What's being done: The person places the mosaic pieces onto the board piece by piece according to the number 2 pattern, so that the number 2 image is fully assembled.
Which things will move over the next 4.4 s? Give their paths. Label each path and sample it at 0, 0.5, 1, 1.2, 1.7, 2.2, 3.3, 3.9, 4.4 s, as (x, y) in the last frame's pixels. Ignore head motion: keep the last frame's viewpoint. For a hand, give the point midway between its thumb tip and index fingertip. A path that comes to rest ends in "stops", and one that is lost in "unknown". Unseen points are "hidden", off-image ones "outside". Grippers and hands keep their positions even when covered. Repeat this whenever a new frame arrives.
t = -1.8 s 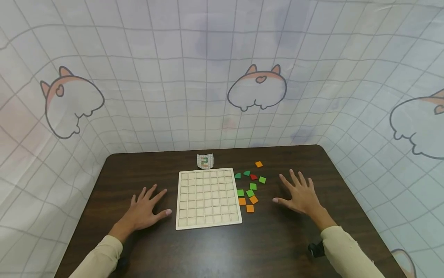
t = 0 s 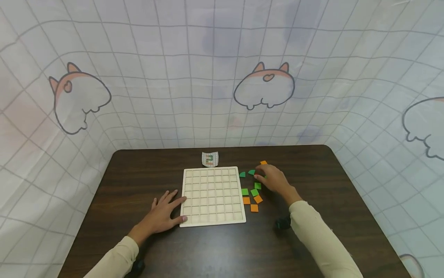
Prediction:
dark green quarter-circle mosaic piece: (252, 172) (252, 172) (252, 172) (252, 172) (251, 172) (252, 172) (243, 173) (238, 174) (233, 174)
right hand: (253, 172) (251, 170) (250, 171) (250, 171) (249, 172) (248, 170) (239, 172) (235, 173) (230, 174)

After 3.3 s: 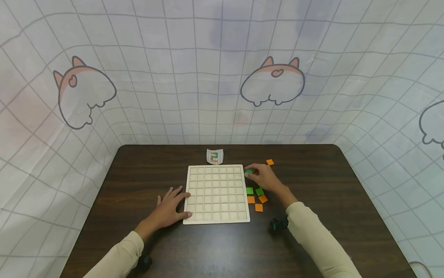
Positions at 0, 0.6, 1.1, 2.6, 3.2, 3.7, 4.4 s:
dark green quarter-circle mosaic piece: (249, 171) (243, 173) (238, 173) (225, 176) stops
right hand: (244, 171) (240, 172) (235, 172) (223, 174) stops

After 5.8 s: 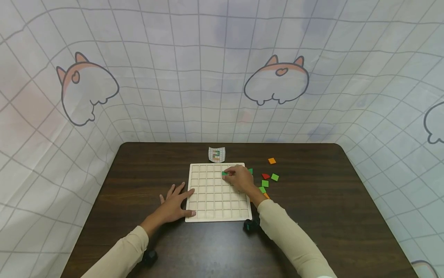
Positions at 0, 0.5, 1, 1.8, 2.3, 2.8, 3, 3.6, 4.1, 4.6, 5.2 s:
right hand: (223, 173) (223, 173) (224, 172) (239, 170) (263, 173) (273, 176) stops

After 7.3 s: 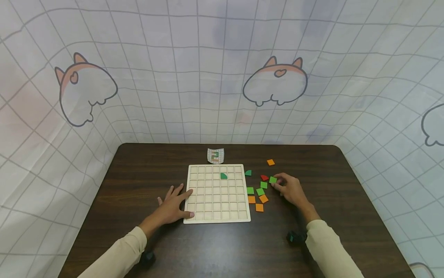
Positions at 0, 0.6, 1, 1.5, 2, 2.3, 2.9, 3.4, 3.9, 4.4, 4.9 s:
light green square mosaic piece: (273, 180) (267, 177) (259, 178) (249, 177) (238, 177) (234, 178) (229, 179) (224, 178) (222, 178) (218, 176) (218, 175)
right hand: (270, 179) (265, 176) (257, 177) (247, 176) (237, 175) (234, 177) (228, 177) (225, 177) (222, 176) (218, 174) (217, 172)

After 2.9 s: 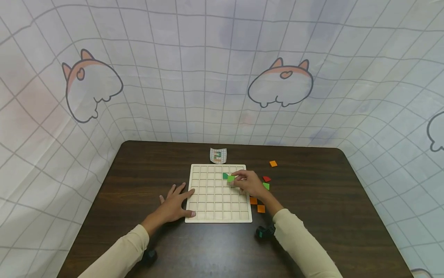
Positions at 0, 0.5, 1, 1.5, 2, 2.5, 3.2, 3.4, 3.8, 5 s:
light green square mosaic piece: (231, 179) (227, 178) (225, 178) (221, 176) stops
right hand: (231, 177) (227, 177) (225, 176) (220, 174) (220, 172) (219, 172) (218, 173) (218, 174) (218, 174) (258, 163)

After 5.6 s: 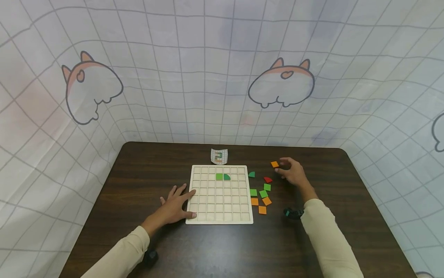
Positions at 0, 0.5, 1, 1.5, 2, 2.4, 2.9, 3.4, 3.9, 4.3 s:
orange square mosaic piece: (275, 164) (275, 164) (273, 165) (273, 165) (272, 167) (273, 167) (277, 166) (274, 166) (261, 161) (243, 167)
right hand: (275, 163) (272, 164) (270, 164) (269, 164) (268, 165) (270, 165) (273, 164) (270, 164) (258, 161) (242, 165)

